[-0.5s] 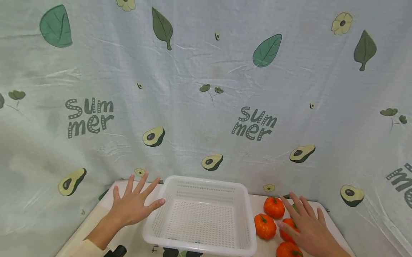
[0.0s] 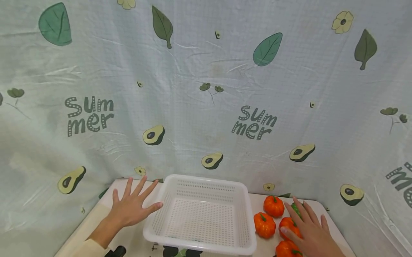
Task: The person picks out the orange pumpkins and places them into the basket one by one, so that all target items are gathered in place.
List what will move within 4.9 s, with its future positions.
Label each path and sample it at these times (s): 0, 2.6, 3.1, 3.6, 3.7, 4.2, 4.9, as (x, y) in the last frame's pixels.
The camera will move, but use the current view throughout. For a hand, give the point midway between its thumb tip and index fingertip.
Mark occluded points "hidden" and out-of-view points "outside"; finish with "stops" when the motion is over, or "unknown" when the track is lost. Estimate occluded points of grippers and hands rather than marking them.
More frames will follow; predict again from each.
orange toy pumpkin: (288, 251) (288, 251) (287, 251) (286, 250) (285, 250) (283, 243) (278, 236)

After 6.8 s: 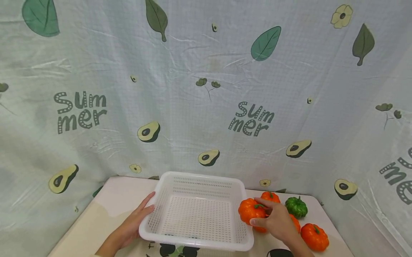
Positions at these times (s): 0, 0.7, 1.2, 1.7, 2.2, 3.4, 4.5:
orange toy pumpkin: (252, 212) (241, 208) (233, 205) (225, 202) (219, 201) (202, 198) (193, 195)
right hand: (249, 210) (238, 206) (230, 203) (221, 200) (214, 200) (198, 197) (190, 193)

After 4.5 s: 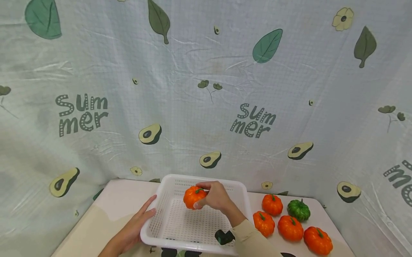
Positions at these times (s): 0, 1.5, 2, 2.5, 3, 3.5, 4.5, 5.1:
orange toy pumpkin: (195, 198) (188, 198) (186, 200) (184, 200) (183, 201) stops
right hand: (191, 196) (184, 196) (182, 198) (181, 198) (180, 199) stops

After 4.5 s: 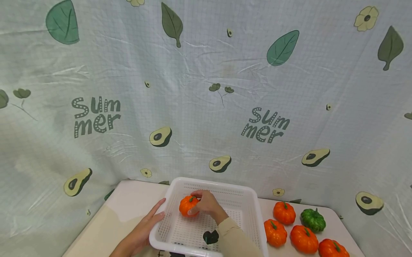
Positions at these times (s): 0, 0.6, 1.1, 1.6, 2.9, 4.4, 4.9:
right hand: (186, 204) (187, 205) (187, 206) (191, 199) (225, 193) (259, 201) (270, 212)

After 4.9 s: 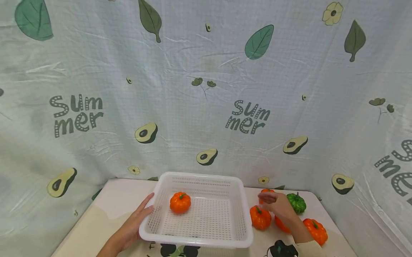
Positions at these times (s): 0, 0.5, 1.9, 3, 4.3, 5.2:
orange toy pumpkin: (260, 218) (260, 218) (259, 214) (260, 207) (257, 196) (246, 190)
right hand: (255, 200) (257, 207) (253, 210) (256, 204) (253, 193) (242, 188)

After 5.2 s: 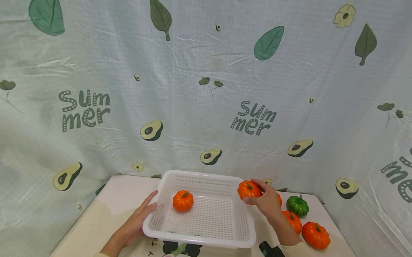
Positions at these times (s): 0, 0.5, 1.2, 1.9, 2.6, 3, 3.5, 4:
orange toy pumpkin: (249, 191) (243, 190) (233, 189) (224, 190) (219, 191) (217, 191) (214, 192) (212, 192)
right hand: (246, 189) (238, 187) (229, 185) (219, 187) (213, 188) (211, 188) (210, 188) (208, 189)

